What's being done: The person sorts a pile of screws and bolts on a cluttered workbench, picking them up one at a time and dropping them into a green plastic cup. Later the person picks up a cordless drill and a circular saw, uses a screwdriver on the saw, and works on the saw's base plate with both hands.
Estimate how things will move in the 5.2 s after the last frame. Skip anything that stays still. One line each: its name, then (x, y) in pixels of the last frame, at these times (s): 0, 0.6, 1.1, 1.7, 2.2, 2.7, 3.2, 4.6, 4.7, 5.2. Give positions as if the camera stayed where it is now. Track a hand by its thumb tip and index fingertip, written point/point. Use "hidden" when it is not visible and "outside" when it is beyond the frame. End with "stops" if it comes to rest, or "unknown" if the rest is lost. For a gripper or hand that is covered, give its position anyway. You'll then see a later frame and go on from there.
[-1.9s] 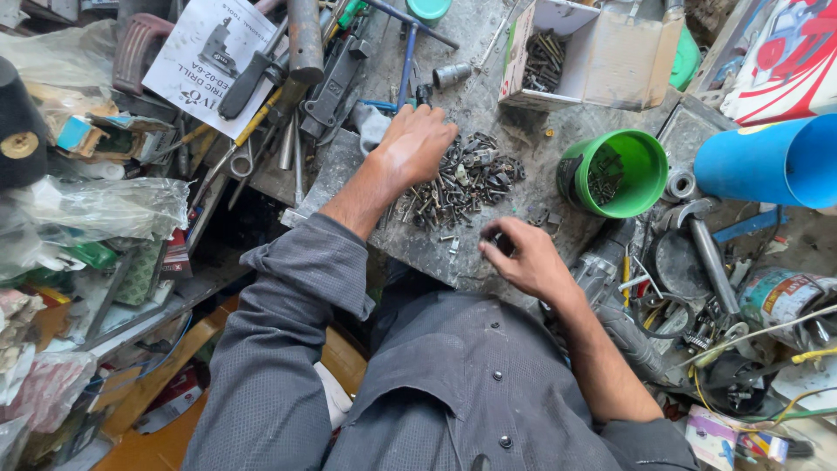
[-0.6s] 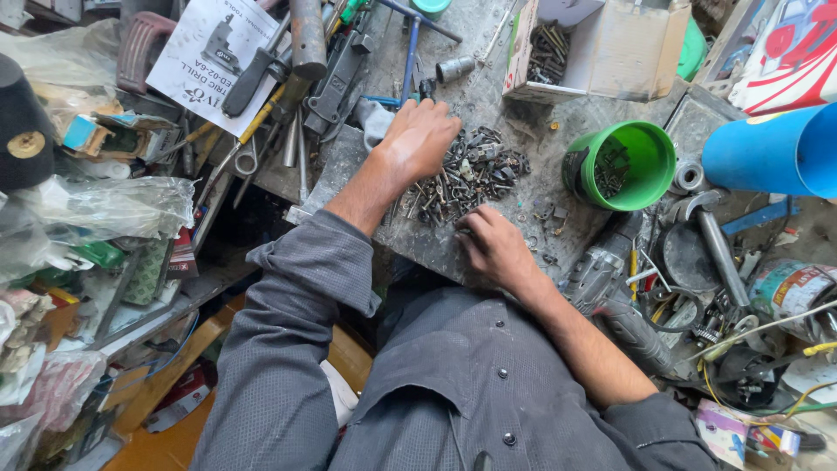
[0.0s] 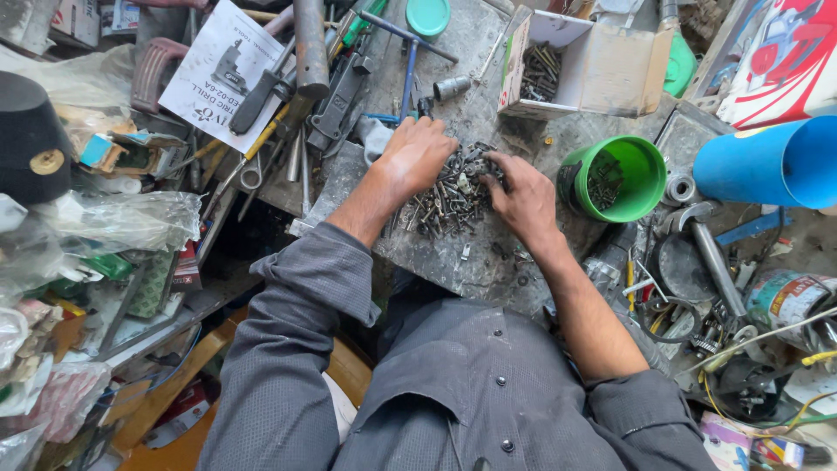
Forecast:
small metal part: (489, 167) (520, 222) (514, 222) (504, 206) (503, 214) (507, 210) (512, 209) hidden hidden hidden
left hand: (439, 154)/(449, 154) (422, 161)/(442, 155) (416, 163)/(433, 152) (502, 203)/(512, 199) (503, 207)/(506, 202) (503, 205)/(506, 197) (505, 202)/(506, 193) (488, 154)/(478, 125) (488, 155)/(478, 126) (489, 142)/(478, 115)
right hand: (483, 176)/(488, 152) (525, 230)/(523, 217) (531, 219)/(511, 216) (497, 218)/(497, 201) (494, 229)/(510, 210) (505, 224)/(516, 206) (502, 217)/(523, 229) (835, 197)/(757, 158) (796, 201)/(757, 159) (634, 167)/(648, 144)

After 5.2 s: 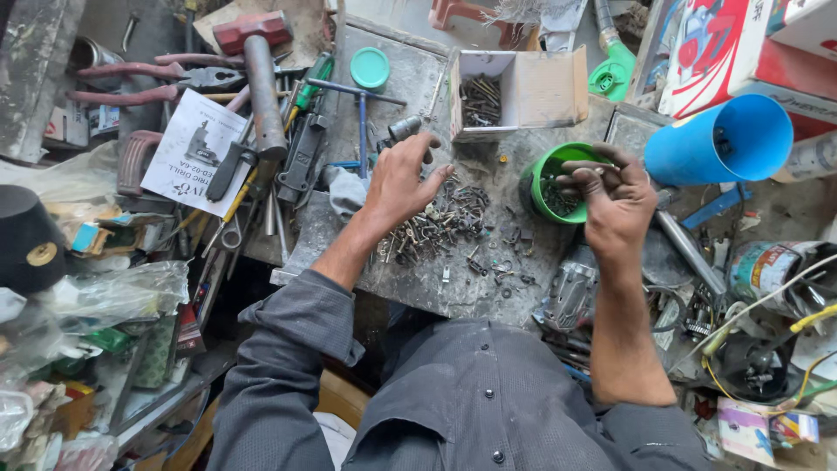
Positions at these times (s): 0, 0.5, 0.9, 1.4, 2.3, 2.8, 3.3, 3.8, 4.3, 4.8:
green plastic cup: (560, 183) (560, 183) (560, 183) (560, 183) (560, 183) (560, 183) (560, 183) (560, 183) (560, 183) (586, 187)
open cardboard box of screws: (518, 93) (518, 93) (518, 93) (518, 93) (518, 93) (518, 93) (518, 93) (516, 92) (510, 126) (505, 133)
left hand: (451, 168)/(437, 146) (456, 176)/(442, 154) (457, 177)/(444, 153) (451, 180)/(439, 157) (444, 180)/(436, 155) (427, 175)/(425, 162) (430, 183)/(426, 168) (427, 183)/(430, 167) (435, 190)/(433, 160) (433, 195)/(433, 162)
right hand: (588, 169)/(596, 146) (530, 164)/(531, 145) (509, 107)/(539, 62) (498, 202)/(505, 181) (492, 219)/(496, 201) (524, 208)/(527, 196) (585, 180)/(591, 170) (492, 144)/(489, 117) (503, 181)/(492, 158) (535, 196)/(551, 170)

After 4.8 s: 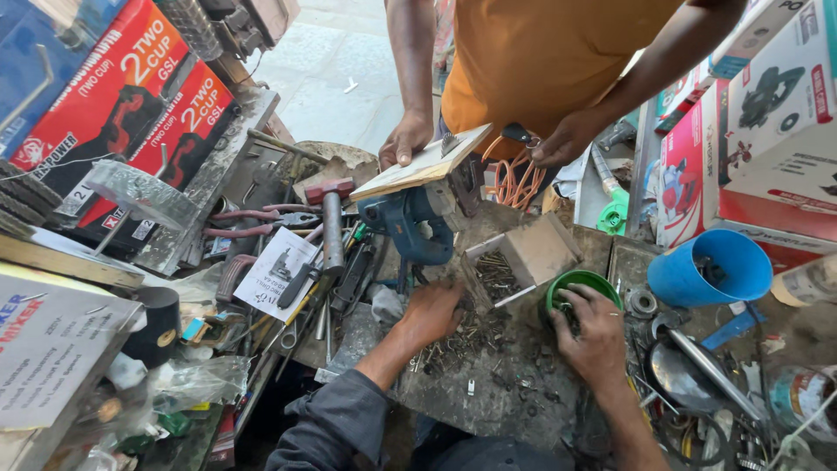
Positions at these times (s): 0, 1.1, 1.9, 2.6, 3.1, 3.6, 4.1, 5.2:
green plastic cup: (582, 301) (750, 329) (792, 336) (765, 334) stops
open cardboard box of screws: (519, 260) (503, 258) (584, 290) (615, 298) stops
blue circular saw with wooden base plate: (418, 203) (418, 203) (418, 203) (418, 203) (488, 283) stops
left hand: (461, 314)/(460, 285) (476, 318)/(475, 294) (550, 339)/(550, 329) (500, 378)/(493, 366) (465, 318)/(447, 312) (457, 313)/(447, 315) (456, 311)/(446, 312) (463, 312)/(449, 310)
right hand: (553, 316)/(564, 292) (667, 351)/(715, 360) (721, 341)/(768, 355) (704, 359)/(754, 357) (560, 312)/(582, 262) (520, 307)/(525, 264) (524, 309)/(520, 270) (554, 295)/(558, 276)

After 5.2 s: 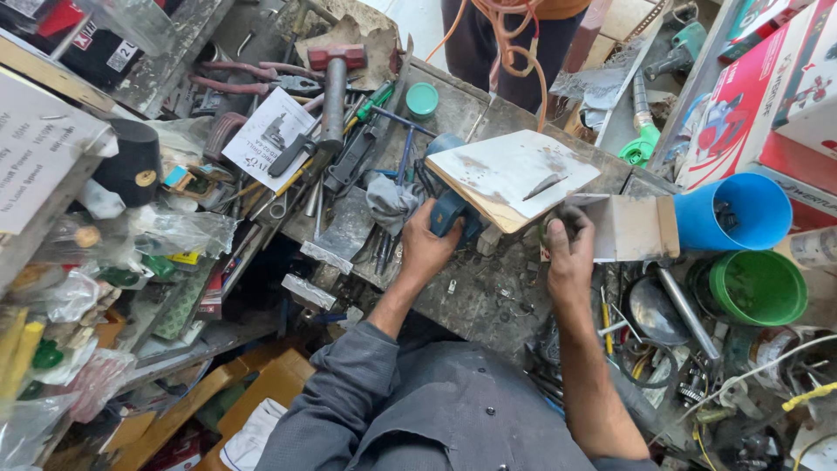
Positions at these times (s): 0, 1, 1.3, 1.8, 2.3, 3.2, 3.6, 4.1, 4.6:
blue circular saw with wooden base plate: (494, 187) (499, 235) (510, 254) (501, 266) (518, 261) (520, 261) (526, 266) stops
grey cordless drill: (549, 343) (549, 343) (549, 343) (549, 343) (574, 331) outside outside outside (554, 432)
left hand: (460, 219)/(446, 215) (486, 307)/(484, 303) (498, 325)/(496, 320) (479, 322)/(478, 320) (498, 326)/(504, 312) (449, 266)/(452, 249) (471, 278)/(473, 272) (482, 322)/(492, 308) (481, 325)/(491, 309)
right hand: (557, 218)/(564, 201) (560, 292)/(548, 260) (552, 292)/(537, 256) (526, 346)/(522, 332) (588, 369)/(612, 318) outside outside outside outside/(575, 411)

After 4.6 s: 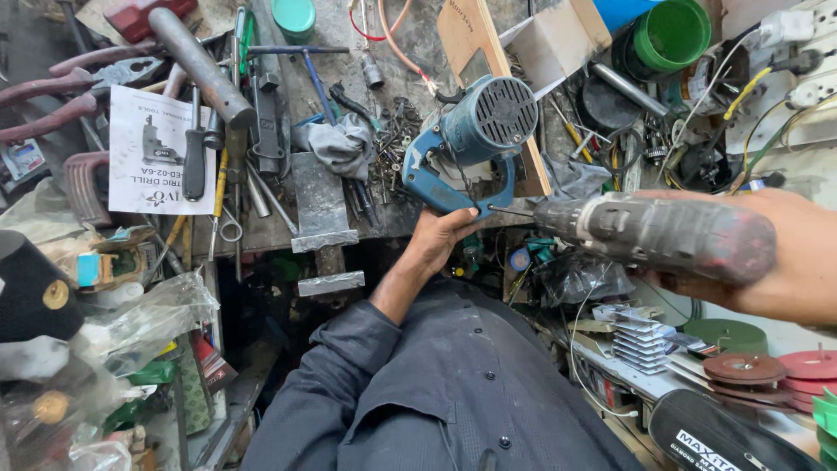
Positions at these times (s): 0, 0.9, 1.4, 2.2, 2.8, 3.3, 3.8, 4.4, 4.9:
blue circular saw with wooden base plate: (481, 133) (491, 137) (496, 131) (489, 116) (485, 114) (479, 128) stops
grey cordless drill: (654, 233) (666, 249) (586, 179) (498, 135) (569, 158) (777, 236) (592, 227) (553, 169) (559, 160)
small saw handle screw: hidden hidden hidden hidden (418, 172) (400, 192) (359, 184) hidden hidden
left hand: (473, 209)/(469, 192) (446, 210)/(443, 191) (445, 181)/(442, 171) (446, 169)/(446, 162) (420, 174)/(415, 163) (397, 193)/(393, 187) (361, 186)/(347, 180) (319, 189)/(307, 179) (301, 192)/(287, 184)
right hand: (651, 285)/(612, 216) (651, 191)/(615, 173) (635, 162)/(589, 158) (559, 207)/(516, 137) (591, 218)/(558, 148) (711, 286)/(719, 244) (561, 273)/(594, 216) (546, 212)/(558, 155) (613, 210)/(620, 199)

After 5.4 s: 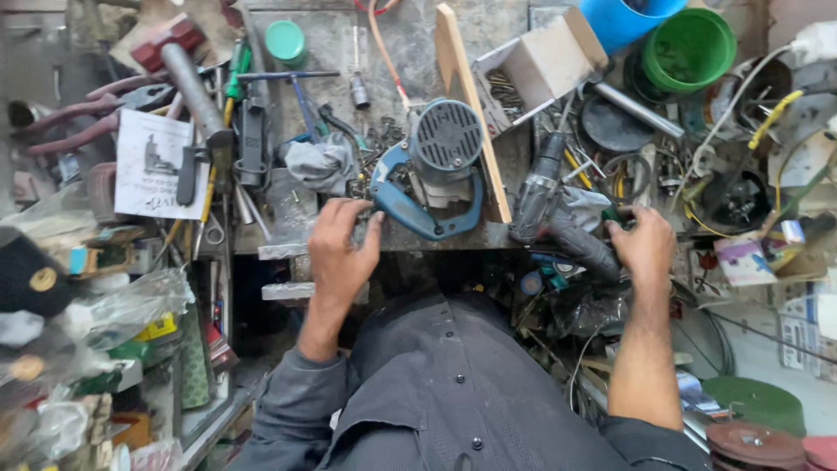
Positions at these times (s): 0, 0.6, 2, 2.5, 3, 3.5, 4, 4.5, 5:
blue circular saw with wooden base plate: (442, 150) (442, 150) (457, 148) (465, 150) (468, 148) (460, 141) (453, 138) (441, 143) (445, 140)
green and yellow screwdriver: (604, 209) (636, 218) (431, 248) (405, 236) (417, 215) (421, 224) (434, 237) (466, 226) (450, 232)
left hand: (375, 218)/(365, 207) (412, 242)/(403, 229) (488, 235)/(464, 200) (497, 237)/(464, 215) (498, 237)/(466, 215) (492, 233)/(461, 208) (481, 235)/(453, 189) (463, 224)/(482, 206) (469, 222)/(475, 214)
right hand: (602, 219)/(620, 204) (664, 244)/(681, 238) (488, 256)/(507, 229) (535, 264)/(534, 250) (545, 241)/(548, 261) (536, 224)/(523, 240) (515, 215)/(507, 235) (488, 190)/(473, 191) (471, 210)/(462, 205)

